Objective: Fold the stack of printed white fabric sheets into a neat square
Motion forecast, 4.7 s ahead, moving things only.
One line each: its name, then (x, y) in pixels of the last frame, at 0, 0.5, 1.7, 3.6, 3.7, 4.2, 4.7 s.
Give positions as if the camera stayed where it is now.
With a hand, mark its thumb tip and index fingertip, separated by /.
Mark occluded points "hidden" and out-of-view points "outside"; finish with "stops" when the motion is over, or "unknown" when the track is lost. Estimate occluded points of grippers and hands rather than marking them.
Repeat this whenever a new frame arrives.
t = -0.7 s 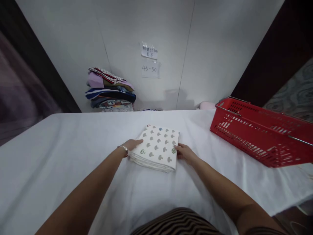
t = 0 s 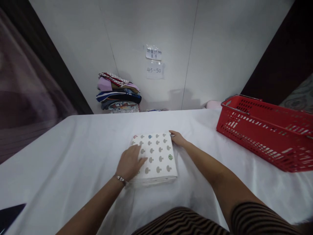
folded white printed fabric: (153, 157) (152, 156) (153, 159) (159, 161) (159, 159) (156, 160) (157, 162)
left hand: (146, 158)/(142, 147) (157, 168)/(158, 154) (145, 141)/(142, 135) (149, 165)/(147, 163) (149, 165)/(146, 163) (148, 169)/(141, 162) (149, 171)/(143, 162)
right hand: (170, 138)/(168, 132) (171, 136)/(168, 134) (156, 156)/(158, 145) (141, 142)/(141, 137) (140, 143)/(140, 139) (138, 144)/(138, 141) (138, 160)/(139, 144)

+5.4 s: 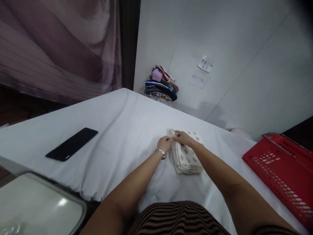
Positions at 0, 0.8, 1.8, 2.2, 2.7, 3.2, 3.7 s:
left hand: (171, 140)/(172, 140) (172, 132)/(170, 135) (170, 134)/(170, 135) (170, 133)/(169, 135) (171, 130)/(169, 132) stops
right hand: (173, 139)/(174, 132) (195, 137)/(197, 134) (193, 135)/(194, 130) (173, 137)/(172, 130) (176, 133)/(173, 129) (177, 133)/(174, 130) (178, 135)/(172, 128)

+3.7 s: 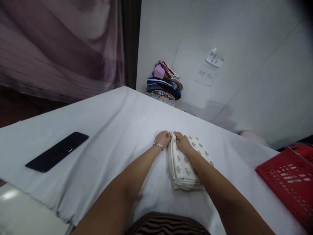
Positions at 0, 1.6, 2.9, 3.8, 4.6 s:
folded white printed fabric: (190, 161) (192, 159) (195, 150) (201, 149) (200, 149)
left hand: (170, 136)/(169, 137) (168, 136)/(168, 136) (174, 136)/(170, 136) (182, 149)/(184, 147) (182, 152)/(184, 148)
right hand: (178, 141)/(172, 133) (172, 174)/(171, 159) (209, 147)/(210, 144) (210, 171)/(205, 167) (209, 176)/(205, 168)

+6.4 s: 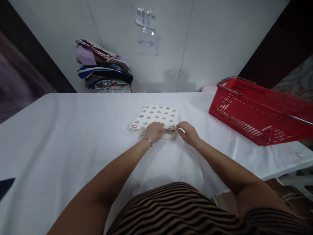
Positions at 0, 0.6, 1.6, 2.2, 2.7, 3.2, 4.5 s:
folded white printed fabric: (156, 121) (155, 119) (155, 122) (155, 122) (155, 123) (153, 127) (156, 125)
left hand: (165, 129)/(164, 127) (166, 130)/(165, 129) (167, 134)/(166, 134) (142, 136)/(141, 124) (131, 130)/(134, 125) (130, 140)/(133, 135) (150, 139)/(150, 129)
right hand: (177, 130)/(174, 128) (173, 136)/(168, 136) (171, 136)/(168, 135) (172, 138)/(165, 134) (172, 137)/(166, 134) (178, 138)/(170, 137) (160, 119)/(164, 113)

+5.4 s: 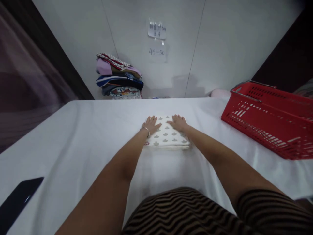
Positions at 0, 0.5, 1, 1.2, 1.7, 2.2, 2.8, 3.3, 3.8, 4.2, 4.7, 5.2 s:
right hand: (168, 121)/(172, 117) (178, 138)/(175, 132) (194, 147)/(194, 148) (191, 149)/(192, 151) (190, 147)/(191, 150) (191, 147)/(191, 150) (190, 148)/(190, 150) (188, 142)/(189, 146) (187, 140)/(190, 145) (187, 143)/(191, 148) (185, 146)/(191, 151) (171, 154)/(169, 140)

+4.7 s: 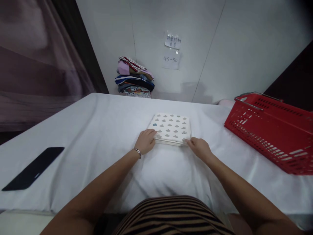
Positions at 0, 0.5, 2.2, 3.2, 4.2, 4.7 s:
folded white printed fabric: (170, 129) (169, 128) (169, 129) (161, 123) stops
left hand: (154, 139)/(159, 133) (161, 143)/(165, 136) unknown
right hand: (184, 141)/(189, 147) (171, 146)/(171, 134) (183, 119)/(186, 115) (179, 119)/(179, 120) (164, 128)/(164, 123) (155, 132)/(155, 130)

